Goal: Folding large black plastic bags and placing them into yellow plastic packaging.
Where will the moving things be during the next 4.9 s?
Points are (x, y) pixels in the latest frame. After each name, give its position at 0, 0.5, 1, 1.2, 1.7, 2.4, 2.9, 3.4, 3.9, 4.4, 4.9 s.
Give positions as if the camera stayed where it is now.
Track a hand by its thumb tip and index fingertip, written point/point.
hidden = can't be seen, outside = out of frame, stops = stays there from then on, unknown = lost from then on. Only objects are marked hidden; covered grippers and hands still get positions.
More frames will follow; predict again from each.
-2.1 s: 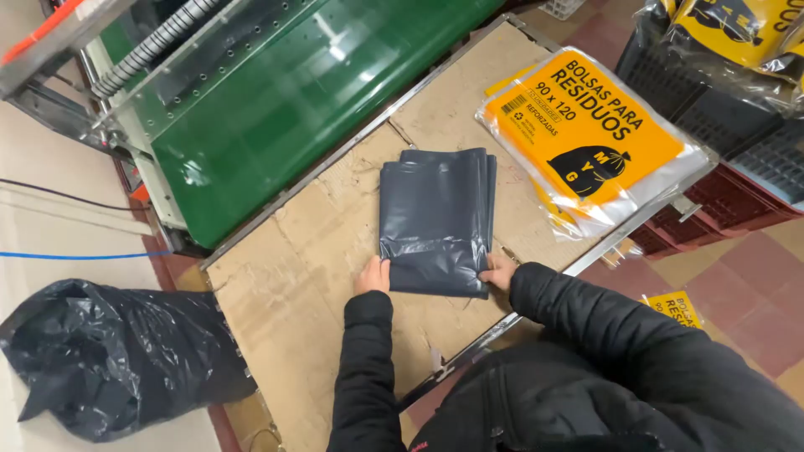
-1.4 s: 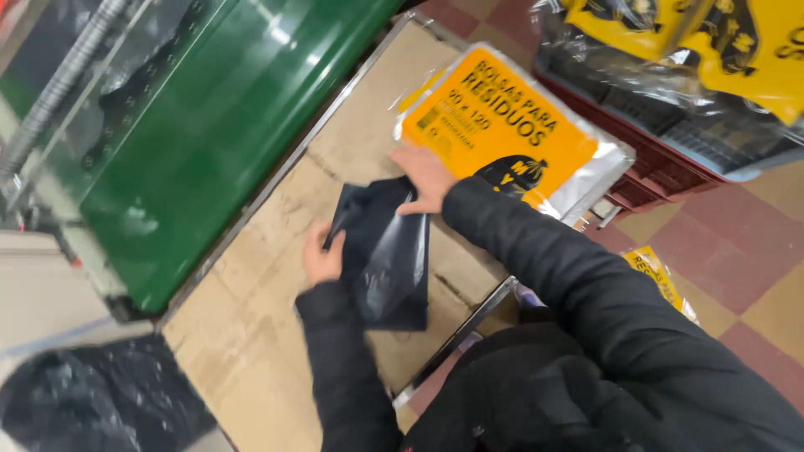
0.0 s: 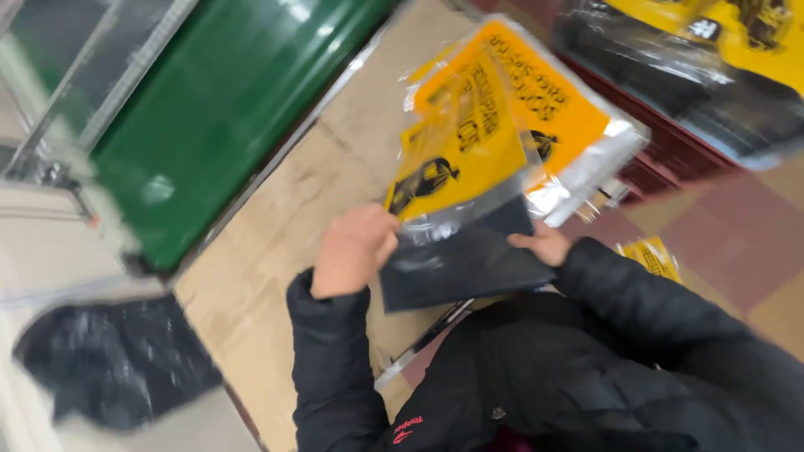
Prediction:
black plastic bag bundle: (459, 257) (389, 275) (359, 222) (392, 202) (420, 281) (365, 303) (366, 322) (358, 339) hidden hidden hidden
yellow printed plastic package: (459, 148) (334, 244) (258, 232) (265, 220) (282, 236) (267, 226) (310, 252) (335, 293) (434, 152) outside hidden
black plastic bag bundle: hidden (269, 203) (269, 203) (269, 203) (269, 203) (269, 203) (269, 203) (269, 203) (269, 203) (286, 194) (306, 236)
left hand: (392, 232)/(392, 227) (332, 329)/(330, 327) (257, 304)/(250, 304) (280, 283)/(278, 279) (317, 284)/(307, 283) (296, 322)/(296, 322) (328, 356)/(326, 353) (311, 363)/(325, 371) (358, 310)/(361, 314) (315, 352)/(286, 370) (308, 353)/(293, 366)
right hand: (512, 238)/(504, 222) (419, 242)/(409, 231) (370, 242)/(366, 230) (435, 230)/(433, 206) (462, 276)/(457, 262) (345, 249)/(348, 239) (393, 282)/(399, 280) (388, 359)/(375, 315) (499, 185)/(493, 143) (675, 29)/outside (448, 217)/(462, 180)

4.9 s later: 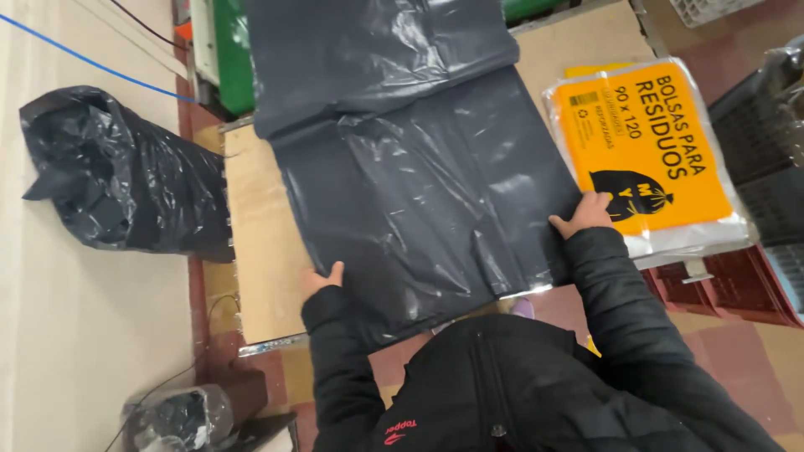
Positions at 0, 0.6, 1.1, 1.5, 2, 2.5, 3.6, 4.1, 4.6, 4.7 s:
black plastic bag bundle: (408, 157) (398, 195) (376, 218) (379, 92) (382, 115) (398, 176) (401, 166) (405, 172) (405, 154) (403, 156)
left hand: (340, 263)/(317, 267) (306, 301)/(317, 293) (206, 265)/(221, 252) (264, 157)/(238, 149) (298, 226)/(287, 228) (298, 176)/(268, 164) (280, 136)/(272, 133) (285, 151)/(276, 147) (322, 115)/(308, 97) (387, 125)/(373, 95)
right hand: (548, 214)/(581, 189) (602, 235)/(598, 221) unknown

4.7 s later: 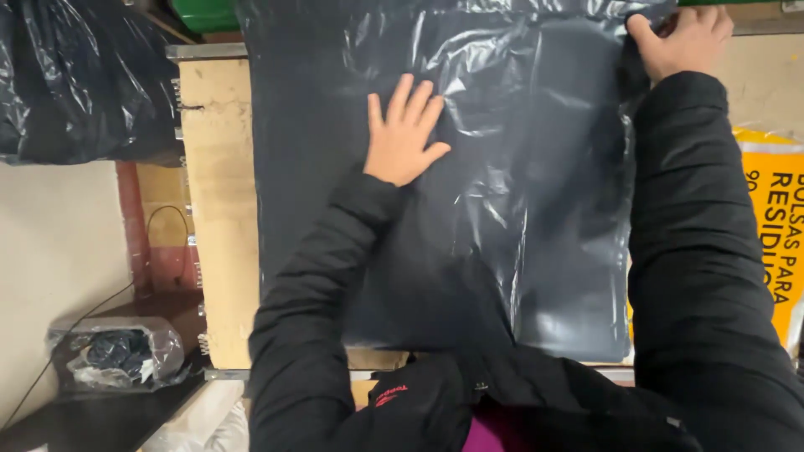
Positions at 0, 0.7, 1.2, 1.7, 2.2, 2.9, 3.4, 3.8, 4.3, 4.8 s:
black plastic bag bundle: (446, 176) (464, 207) (437, 232) (433, 224) (440, 269) (454, 251) (510, 262) (519, 255) (643, 393) outside
yellow printed plastic package: (769, 232) (769, 232) (769, 232) (769, 232) (769, 232) (769, 232) (769, 232) (769, 232) (769, 232) (693, 283)
left hand: (446, 150)/(437, 100) (275, 97)/(331, 96) (238, 126)/(229, 114) (232, 141)/(229, 135) (374, 303)/(362, 274) (325, 312)/(317, 295) (412, 246)/(418, 274) (437, 244)/(425, 242) (618, 362)/(629, 354) (660, 375)/(681, 362)
right hand: (647, 35)/(675, 28) (651, 121)/(663, 100) (660, 157)/(638, 150) (673, 165)/(669, 169) (494, 318)/(505, 291) (431, 321)/(438, 276) (482, 325)/(467, 323) (521, 336)/(521, 327) (692, 416)/(803, 400) outside

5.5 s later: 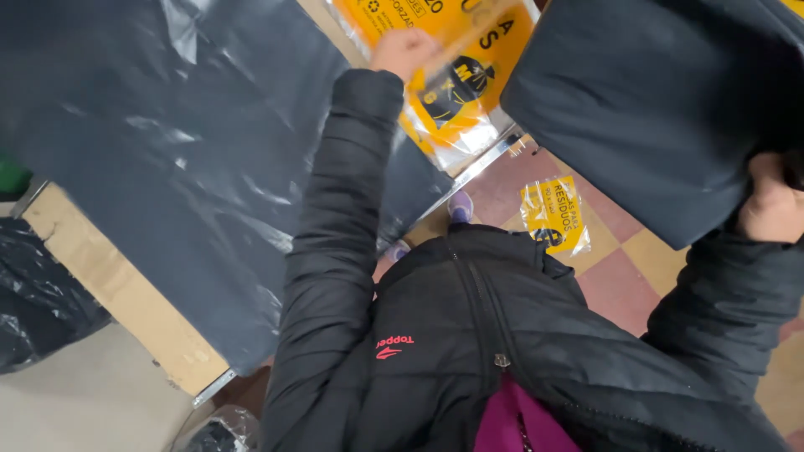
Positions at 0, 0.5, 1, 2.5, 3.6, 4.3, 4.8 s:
black plastic bag bundle: (653, 113) (432, 188) (329, 71) (421, 226) (427, 164) (358, 198) (381, 227)
yellow printed plastic package: (446, 50) (366, 83) (253, 121) (342, 92) (304, 71) (277, 80) (345, 149)
left hand: (434, 47)/(435, 50) (386, 198)/(374, 180) (260, 230)/(256, 219) (335, 135)/(327, 128) (302, 159)/(295, 152) (264, 194)/(257, 171) (332, 271)/(334, 252)
right hand: (757, 158)/(755, 133) (444, 121)/(438, 103) (335, 93)/(341, 88) (475, 244)/(472, 224) (470, 182)/(460, 176) (363, 98)/(369, 98) (435, 193)/(440, 190)

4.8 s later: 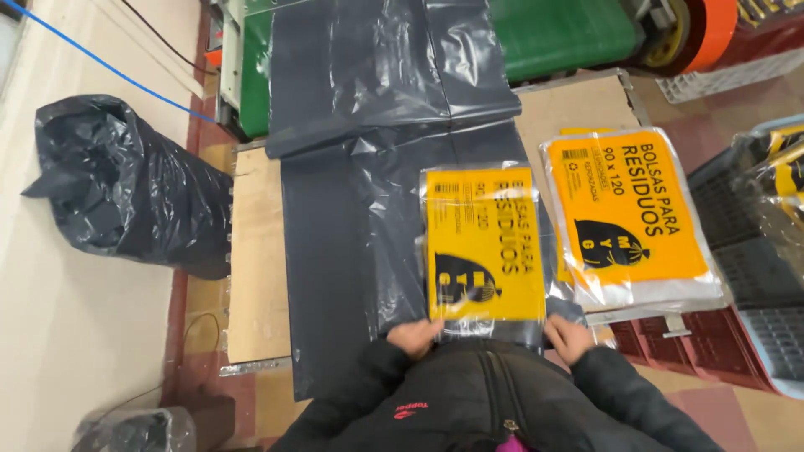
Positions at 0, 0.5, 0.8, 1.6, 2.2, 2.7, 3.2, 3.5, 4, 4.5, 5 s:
yellow printed plastic package: (484, 249) (523, 244) (801, 209) hidden hidden hidden hidden hidden hidden hidden hidden
yellow printed plastic package: hidden (440, 282) (478, 270) (481, 246) (571, 221) (604, 201) (630, 196) stops
black plastic bag bundle: (383, 157) (383, 157) (383, 157) (394, 217) (415, 239) (408, 241) (357, 260) (352, 272) (223, 348) (375, 193) (347, 171)
left hand: (428, 330)/(442, 315) (541, 329)/(549, 328) (497, 281)/(500, 272) (375, 279)/(347, 267) (326, 287)/(297, 292) (310, 305)/(301, 306) (261, 348)/(259, 348) (275, 343)/(267, 343) (135, 434)/(154, 400) (234, 202)/(226, 192) (268, 267)/(259, 276)
right hand: (546, 321)/(549, 322) (546, 291)/(549, 265) outside (540, 258)/(549, 228) (625, 215)/(617, 187) (571, 251)/(568, 239) (501, 312)/(524, 291) (511, 297)/(534, 289) (662, 382)/(632, 348) (560, 139)/(562, 140) (529, 228)/(539, 231)

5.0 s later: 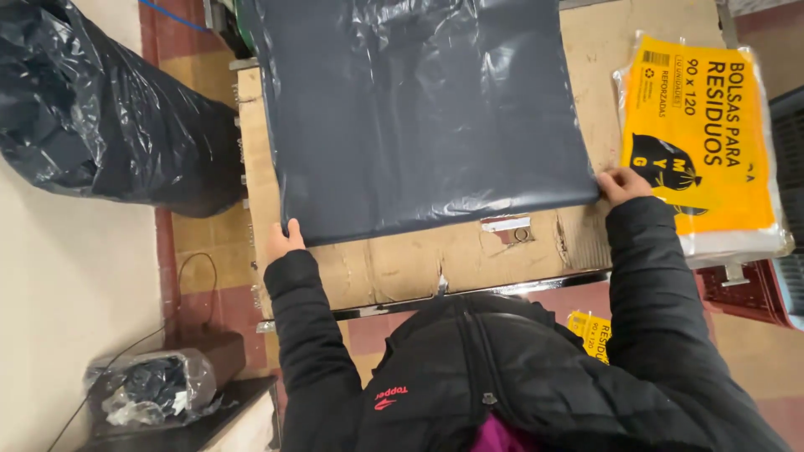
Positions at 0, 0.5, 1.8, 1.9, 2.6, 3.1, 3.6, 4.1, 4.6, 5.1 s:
black plastic bag bundle: (427, 107) (433, 156) (415, 138) (417, 134) (438, 185) (419, 167) (422, 189) (450, 191) (521, 202) (520, 203)
left hand: (294, 216)/(283, 225) (301, 289)/(293, 284) (301, 72)/(327, 74) (287, 81)/(320, 84) (309, 143)/(302, 125) (284, 192)/(285, 189) (422, 202)/(410, 170) (356, 270)/(352, 259) (424, 195)/(433, 218) (476, 177)/(461, 173)
right hand: (596, 172)/(602, 175) (598, 219)/(612, 212) (519, 31)/(524, 34) (532, 33)/(533, 26) (526, 90)/(521, 75) (562, 154)/(548, 145) (422, 190)/(427, 160) (422, 260)/(412, 224) (499, 253)/(483, 250) (512, 283)/(509, 293)

